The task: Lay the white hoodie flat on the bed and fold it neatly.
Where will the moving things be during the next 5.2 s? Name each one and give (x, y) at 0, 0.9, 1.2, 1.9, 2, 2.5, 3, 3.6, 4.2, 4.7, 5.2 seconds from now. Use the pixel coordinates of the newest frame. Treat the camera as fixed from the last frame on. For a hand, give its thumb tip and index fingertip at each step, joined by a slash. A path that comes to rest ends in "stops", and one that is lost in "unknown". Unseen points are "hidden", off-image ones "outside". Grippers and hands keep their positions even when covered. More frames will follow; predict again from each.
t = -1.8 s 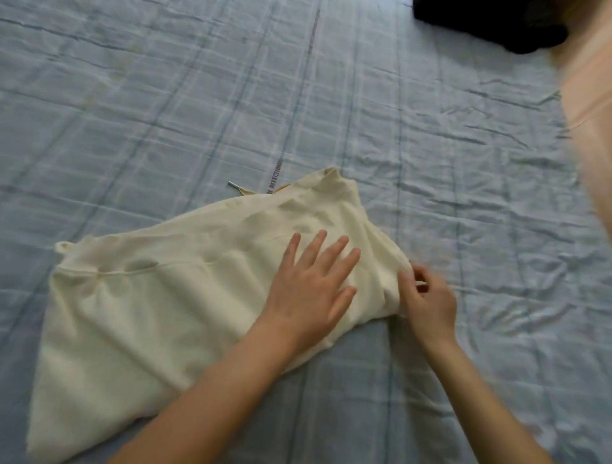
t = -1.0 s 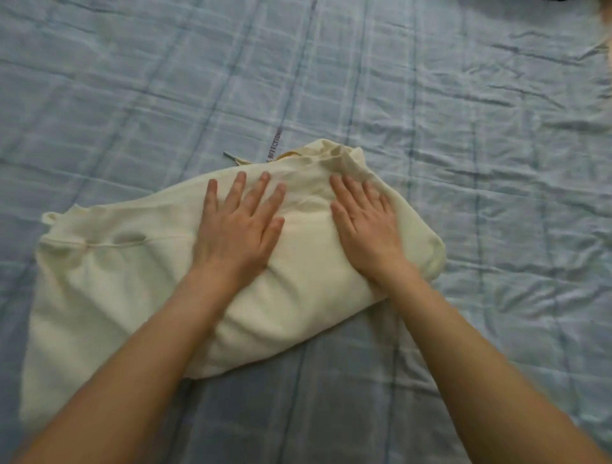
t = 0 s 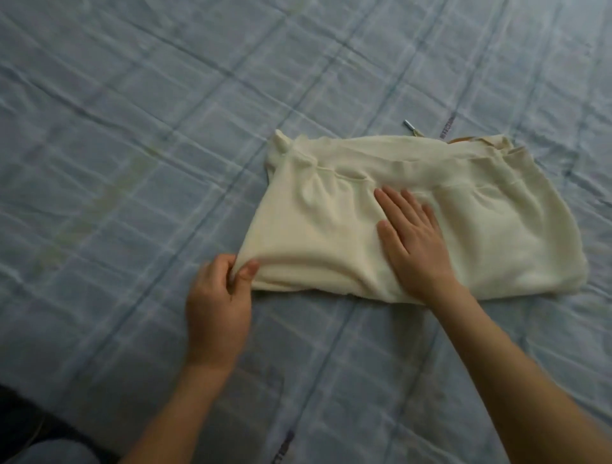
white hoodie: (411, 220) (411, 225) (423, 221) (396, 218) (358, 223) (311, 242) (367, 236) (410, 237) (452, 253) (410, 245) (405, 261)
left hand: (250, 263)/(239, 275) (338, 204)/(348, 172) (297, 239)/(268, 191) (275, 224)/(275, 172) (229, 217)/(232, 158) (153, 214)/(168, 167) (341, 207)/(346, 124) (499, 271)/(494, 209) (521, 244)/(534, 210) (432, 233)/(424, 187) (405, 274)/(402, 226)
right hand: (383, 222)/(379, 191) (394, 212)/(401, 179) (393, 212)/(400, 180) (381, 217)/(391, 185) (350, 219)/(363, 187) (273, 236)/(295, 200) (420, 261)/(425, 230) (499, 260)/(492, 236) (580, 250)/(579, 217) (476, 272)/(485, 240) (430, 238)/(436, 205)

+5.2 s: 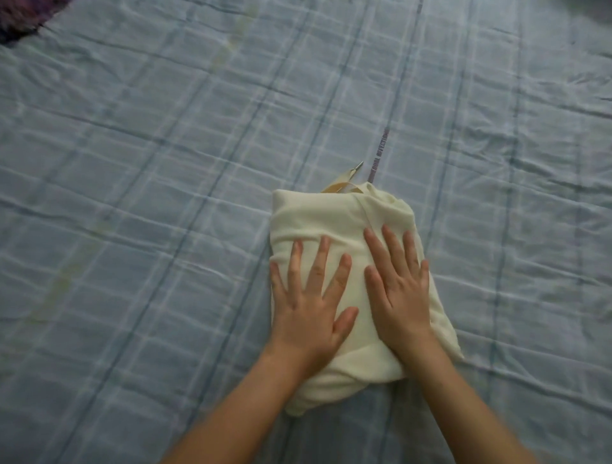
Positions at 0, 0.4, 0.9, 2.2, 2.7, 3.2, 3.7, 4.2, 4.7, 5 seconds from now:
left hand: (355, 306)/(344, 257) (357, 294)/(346, 243) (356, 330)/(340, 275) unknown
right hand: (371, 265)/(371, 230) (361, 228)/(361, 189) (356, 226)/(355, 197) unknown

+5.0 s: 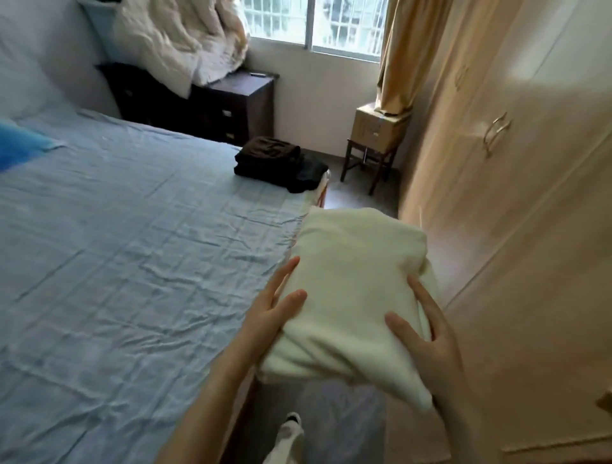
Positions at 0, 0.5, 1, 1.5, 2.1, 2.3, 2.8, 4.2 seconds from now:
white hoodie: (352, 297) (329, 165) (331, 117) (291, 104) (273, 133) (270, 128) (271, 132) (269, 144)
left hand: (304, 293)/(299, 258) (301, 159)/(293, 147) (315, 116)/(304, 111) (287, 106)/(270, 105) (276, 135)/(259, 138) (274, 132)/(256, 134) (273, 137)/(255, 136) (270, 143)/(259, 144)
right hand: (391, 318)/(409, 275) (350, 168)/(361, 151) (347, 114)/(348, 104) (299, 100)/(295, 93) (280, 130)/(273, 124) (279, 126)/(272, 120) (275, 124)/(267, 118) (270, 138)/(262, 138)

